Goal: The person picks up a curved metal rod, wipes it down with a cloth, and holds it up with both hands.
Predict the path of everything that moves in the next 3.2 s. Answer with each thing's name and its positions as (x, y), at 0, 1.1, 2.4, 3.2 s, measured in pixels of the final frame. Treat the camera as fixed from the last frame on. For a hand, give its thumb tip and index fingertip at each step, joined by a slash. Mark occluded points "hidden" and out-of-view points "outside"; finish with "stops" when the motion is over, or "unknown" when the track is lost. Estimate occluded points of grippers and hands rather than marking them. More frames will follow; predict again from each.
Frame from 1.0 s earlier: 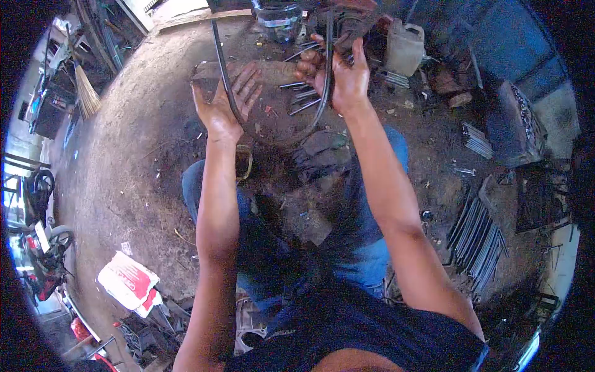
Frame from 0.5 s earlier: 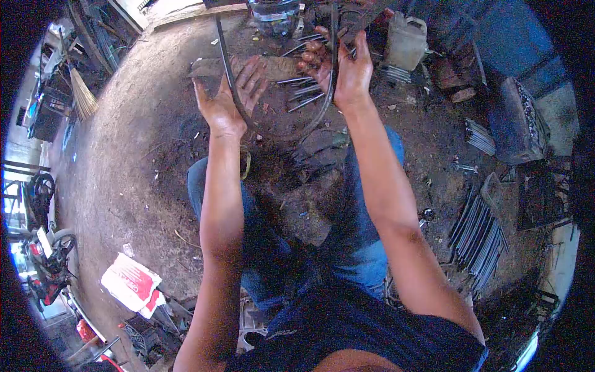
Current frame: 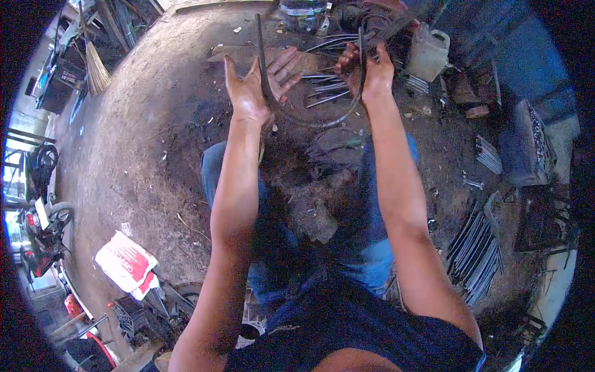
U-shaped metal rod: (314, 126) (291, 118) (299, 111) (293, 115)
left hand: (224, 57)/(275, 44) (269, 57)/(279, 82) (211, 65)/(257, 47) (212, 72)/(248, 52)
right hand: (379, 44)/(348, 45) (374, 62)/(364, 66) (362, 47)/(353, 50) (328, 56)/(320, 43)

